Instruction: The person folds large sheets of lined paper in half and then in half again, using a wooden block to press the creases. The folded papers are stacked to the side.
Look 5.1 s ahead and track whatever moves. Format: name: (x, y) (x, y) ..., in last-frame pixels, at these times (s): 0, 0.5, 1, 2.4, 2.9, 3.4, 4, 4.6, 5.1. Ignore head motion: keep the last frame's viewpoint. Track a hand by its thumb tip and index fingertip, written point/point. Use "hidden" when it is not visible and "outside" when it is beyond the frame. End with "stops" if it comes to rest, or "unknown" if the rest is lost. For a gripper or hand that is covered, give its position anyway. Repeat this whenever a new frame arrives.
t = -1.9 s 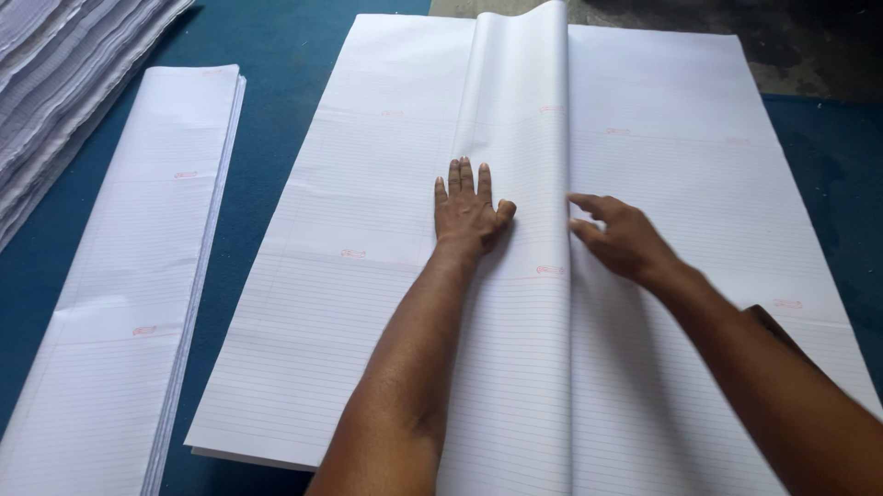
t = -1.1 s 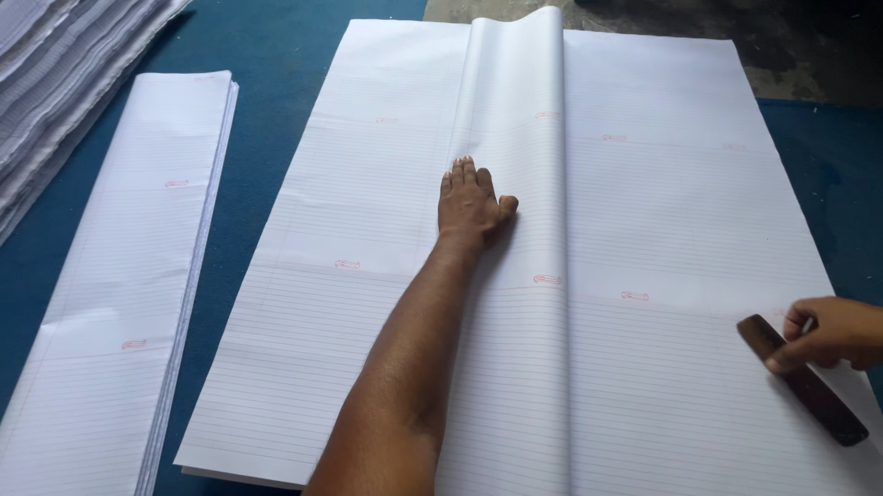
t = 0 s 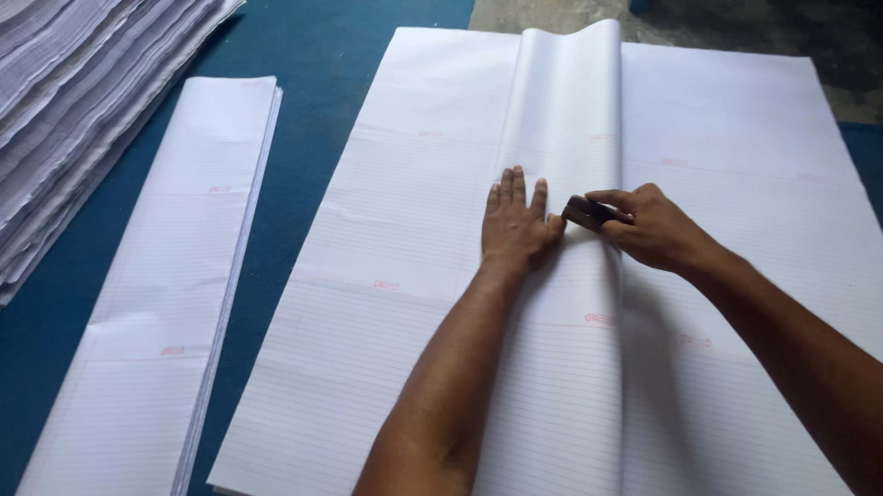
dark wooden block: (602, 218) (594, 238) (621, 210) (593, 76) (586, 58) (589, 48) (590, 50) (589, 71) (597, 104)
folded lined paper bundle: (563, 269) (561, 270) (560, 261) (559, 237) (556, 228) stops
left hand: (555, 213)/(540, 176) (561, 207)/(541, 175) (565, 208)/(546, 172) (561, 228)/(538, 192) (560, 233)/(538, 194) (554, 234)/(532, 190) (554, 230)/(531, 188) (559, 212)/(535, 179) (552, 210)/(529, 176)
right hand: (606, 229)/(589, 200) (600, 256)/(596, 229) (608, 238)/(601, 210) (608, 137)/(607, 115) (610, 116)/(612, 93) (612, 88)/(619, 68) (611, 93)/(617, 73) (603, 121)/(604, 100) (601, 149)/(602, 126)

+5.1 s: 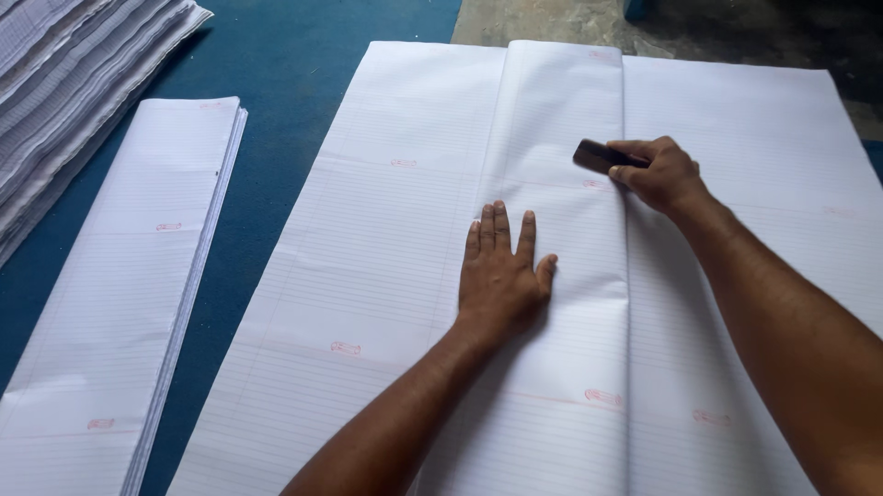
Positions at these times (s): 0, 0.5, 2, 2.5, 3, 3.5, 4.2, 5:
dark wooden block: (614, 160) (617, 209) (610, 343) (615, 349) (620, 367) (617, 399) (617, 484) outside
folded lined paper bundle: (552, 273) (550, 264) (541, 267) (547, 291) (545, 299) (544, 287) stops
left hand: (552, 258)/(525, 212) (551, 240)/(526, 196) (544, 284)/(516, 235) (555, 422)/(512, 336) (545, 419)/(512, 342) (542, 398)/(510, 327) (544, 401)/(513, 329) (537, 398)/(508, 327)
right hand: (611, 176)/(612, 149) (609, 220)/(610, 191) (602, 345)/(597, 310) (608, 345)/(606, 311) (608, 359)/(606, 323) (605, 391)/(602, 351) (605, 472)/(597, 428) outside

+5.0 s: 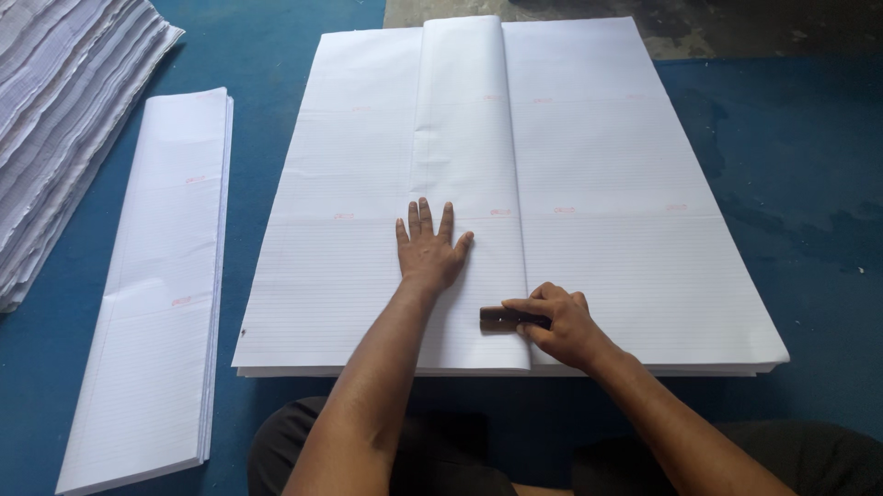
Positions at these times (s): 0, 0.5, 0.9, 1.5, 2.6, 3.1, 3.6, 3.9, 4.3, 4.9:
dark wooden block: (517, 320) (518, 351) (518, 362) (526, 307) (785, 281) (757, 302) (779, 377) hidden hidden hidden
folded lined paper bundle: (466, 168) (464, 167) (466, 168) (466, 159) (464, 163) (464, 162) (464, 161) (457, 163) (447, 166) (436, 164)
left hand: (470, 235)/(449, 204) (467, 232)/(442, 204) (465, 238)/(441, 209) (449, 289)/(417, 256) (405, 288)/(390, 271) (457, 285)/(457, 269) (520, 257)/(504, 214) (516, 232)/(501, 187) (498, 207)/(482, 189) (451, 117)/(449, 128)
right hand: (519, 330)/(506, 308) (522, 363)/(503, 340) (527, 366)/(505, 347) (525, 319)/(525, 301) (784, 270)/(784, 266) (774, 301)/(771, 297) (765, 256)/(782, 240) (686, 241)/(693, 220) (589, 236)/(591, 229) (480, 197)/(476, 217)

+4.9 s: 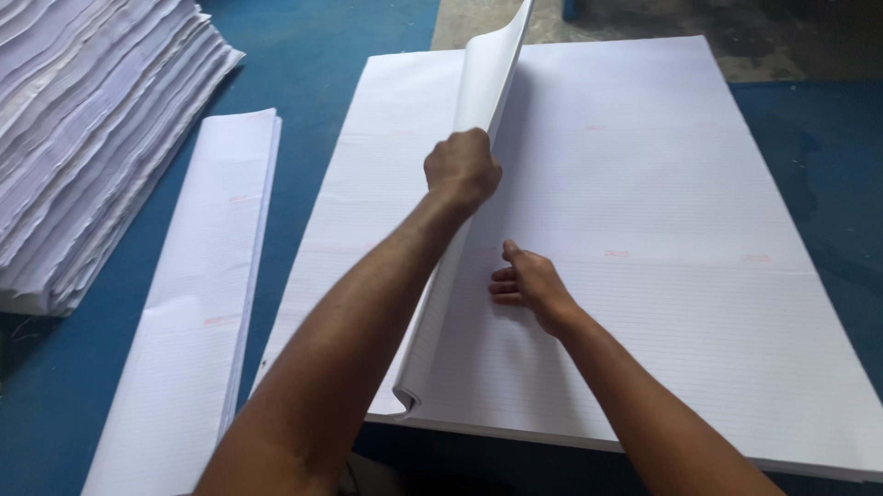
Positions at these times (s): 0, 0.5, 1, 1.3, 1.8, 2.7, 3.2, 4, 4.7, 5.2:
folded lined paper bundle: (466, 207) (404, 223) (399, 240) (398, 235) (399, 233) (207, 278) (223, 303) (234, 311) (240, 315) (227, 291)
left hand: (484, 160)/(481, 170) (380, 167)/(383, 172) (356, 234)/(354, 230) (362, 225)/(360, 235) (375, 216)/(353, 214) (175, 266)/(161, 270) (196, 296)/(178, 295) (206, 308)/(181, 312) (212, 321)/(200, 327) (218, 276)/(225, 267)
right hand: (512, 243)/(507, 260) (437, 251)/(436, 271) (430, 260)/(443, 276) (433, 247)/(450, 264) (424, 245)/(443, 239) (235, 289)/(259, 270) (252, 319)/(275, 303) (261, 334)/(288, 320) (267, 358)/(301, 329) (264, 303)/(289, 276)

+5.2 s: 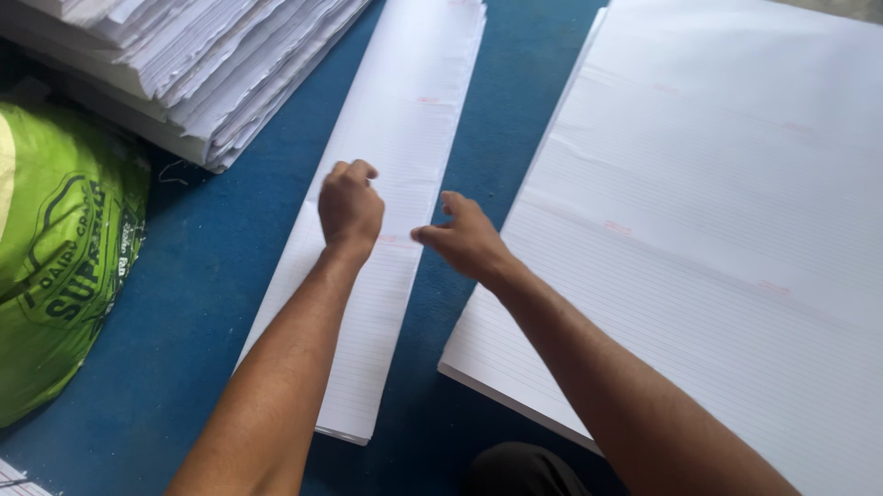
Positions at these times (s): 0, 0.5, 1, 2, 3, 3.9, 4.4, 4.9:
large unfolded lined paper sheets: (724, 200) (724, 200) (724, 200) (724, 200) (724, 200) (742, 235) (733, 236) (724, 233)
left hand: (363, 183)/(373, 173) (576, 195)/(575, 177) (709, 287)/(702, 265) (813, 398)/(816, 388) outside outside outside outside
right hand: (416, 234)/(441, 208) (578, 245)/(590, 223) (723, 308)/(737, 285) outside outside outside outside outside

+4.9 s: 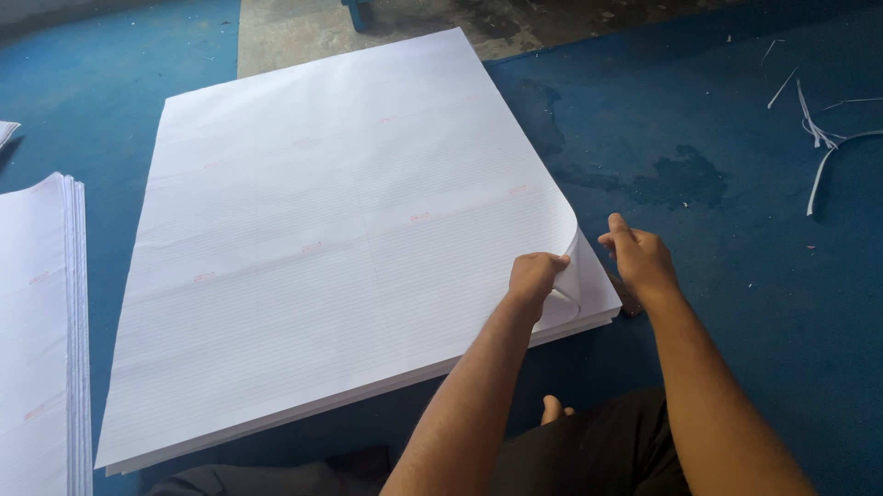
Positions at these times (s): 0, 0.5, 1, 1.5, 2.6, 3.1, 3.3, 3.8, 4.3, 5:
large unfolded lined paper sheets: (345, 218) (339, 214) (348, 215) (347, 199) (354, 203) stops
left hand: (566, 258)/(566, 266) (579, 264)/(575, 272) (584, 286)/(575, 288) (597, 278)/(588, 287) (578, 257)/(576, 270) (586, 251)/(576, 275) (574, 248)/(578, 267) (573, 250)/(577, 271) stops
right hand: (612, 218)/(602, 244) (594, 204)/(591, 213) (519, 139)/(506, 173) (564, 111)/(533, 129) (582, 222)/(587, 241) (582, 225)/(581, 258) (584, 239)/(587, 258) (591, 247)/(591, 253) stops

